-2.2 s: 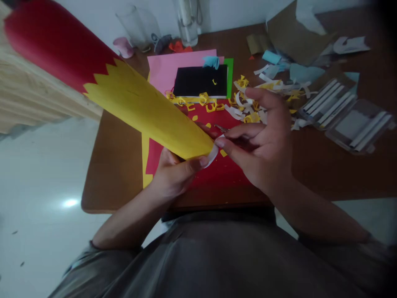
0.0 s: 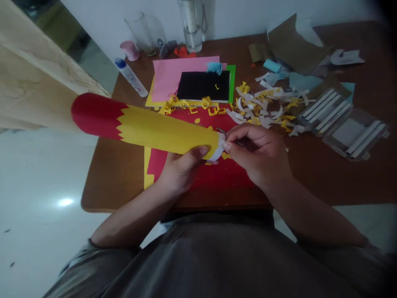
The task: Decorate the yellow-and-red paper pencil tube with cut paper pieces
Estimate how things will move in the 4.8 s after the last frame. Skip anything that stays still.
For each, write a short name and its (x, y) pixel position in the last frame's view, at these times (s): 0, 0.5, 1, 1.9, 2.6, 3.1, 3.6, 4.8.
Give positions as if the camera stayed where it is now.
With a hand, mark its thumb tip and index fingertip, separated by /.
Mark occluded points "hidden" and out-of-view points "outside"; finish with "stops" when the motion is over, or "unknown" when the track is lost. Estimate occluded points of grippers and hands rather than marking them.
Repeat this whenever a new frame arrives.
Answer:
yellow-and-red paper pencil tube: (152, 129) (149, 125) (148, 120) (167, 107) (179, 107) (159, 103) (136, 99) (164, 99)
white tape strip: (219, 147) (216, 149) (215, 145) (211, 150) (212, 152) (213, 150) (215, 146) (222, 144)
left hand: (209, 146)/(205, 136) (210, 145)/(202, 133) (221, 154)/(210, 143) (214, 148)/(210, 140) (212, 148)/(204, 131) (216, 151)/(199, 133) (215, 147)/(190, 128) (216, 154)/(193, 131)
right hand: (223, 146)/(227, 146) (223, 145)/(226, 146) (220, 146)/(223, 149) (222, 145)/(218, 145) (218, 144)/(223, 141) (223, 146)/(222, 146) (221, 154)/(217, 155) (229, 136)/(236, 132)

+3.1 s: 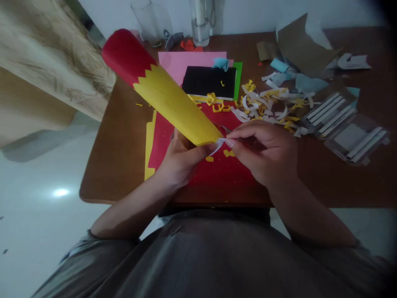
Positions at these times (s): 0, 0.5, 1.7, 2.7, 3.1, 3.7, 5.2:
yellow-and-red paper pencil tube: (166, 94) (144, 88) (171, 91) (185, 93) (185, 94) (183, 86) (208, 119)
white tape strip: (218, 146) (220, 142) (227, 140) (223, 145) (218, 146) (219, 147) (214, 139)
left hand: (221, 147)/(204, 128) (220, 143)/(196, 122) (221, 150)/(198, 126) (219, 152)/(216, 138) (221, 152)/(215, 135) (219, 156)/(217, 136) (212, 138)/(220, 141)
right hand: (228, 142)/(228, 142) (226, 150)/(223, 150) (235, 132)/(242, 129) (229, 137)/(236, 134) (224, 141)/(229, 137) (223, 142)/(227, 140) (230, 142)/(224, 139)

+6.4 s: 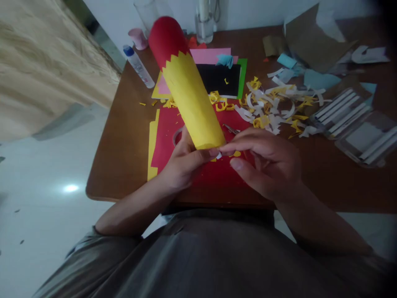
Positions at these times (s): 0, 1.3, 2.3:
yellow-and-red paper pencil tube: (188, 89) (181, 82) (164, 75)
left hand: (220, 154)/(207, 130) (225, 160)/(202, 129) (183, 134)/(160, 98)
right hand: (227, 159)/(221, 155) (225, 154)/(227, 150) (247, 118)/(245, 138)

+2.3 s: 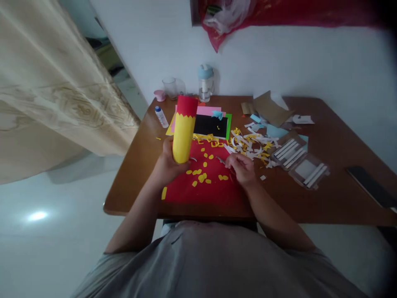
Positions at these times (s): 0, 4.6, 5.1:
yellow-and-red paper pencil tube: (184, 129) (181, 144) (181, 144)
left hand: (192, 163)/(179, 140) (81, 130)/(106, 119) (187, 166)/(193, 159)
right hand: (230, 157)/(231, 167) (206, 157)/(202, 157) (190, 162)/(188, 156)

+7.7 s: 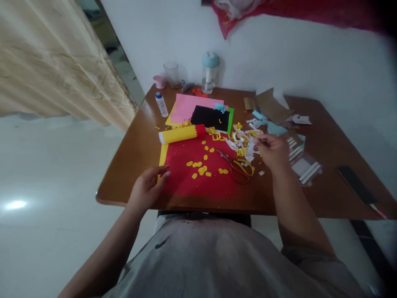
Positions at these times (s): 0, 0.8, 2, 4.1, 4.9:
yellow paper sheet: (163, 155) (163, 155) (170, 187) (223, 181) (206, 168)
left hand: (171, 173)/(169, 169) (180, 202)/(175, 171) (170, 211)/(173, 209) (173, 183)/(186, 180) (190, 201)/(195, 192)
right hand: (254, 139)/(253, 140) (190, 201)/(184, 180) (181, 217)/(177, 203) (281, 171)/(262, 175) (230, 193)/(223, 191)

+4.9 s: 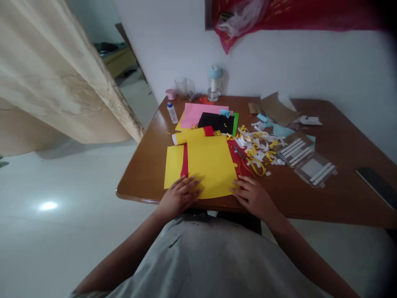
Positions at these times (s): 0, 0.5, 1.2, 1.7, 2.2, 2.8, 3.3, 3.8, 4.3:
yellow-and-red paper pencil tube: (192, 135) (192, 135) (192, 135) (186, 129) (179, 121) (175, 118) (177, 117) (183, 123) (196, 133)
white tape strip: (174, 140) (174, 140) (174, 140) (180, 145) (191, 160) (190, 160) (191, 162) hidden hidden
yellow paper sheet: (211, 166) (212, 166) (212, 156) (233, 133) (240, 175) (234, 182) (237, 182) (232, 187) (227, 204)
left hand: (197, 200)/(202, 191) (199, 198)/(199, 198) (184, 149)/(176, 136) (180, 138)/(180, 137) (187, 151)/(188, 142) (199, 172)/(191, 144) (199, 168)/(191, 145) (198, 166)/(195, 148) (203, 177)/(202, 158)
right hand: (236, 193)/(230, 191) (228, 195)/(224, 196) (235, 175)/(232, 175) (279, 115)/(278, 113) (242, 144)/(246, 144) (241, 147)/(246, 147) (243, 149)/(248, 148) (240, 153)/(242, 152) (208, 176)/(209, 177)

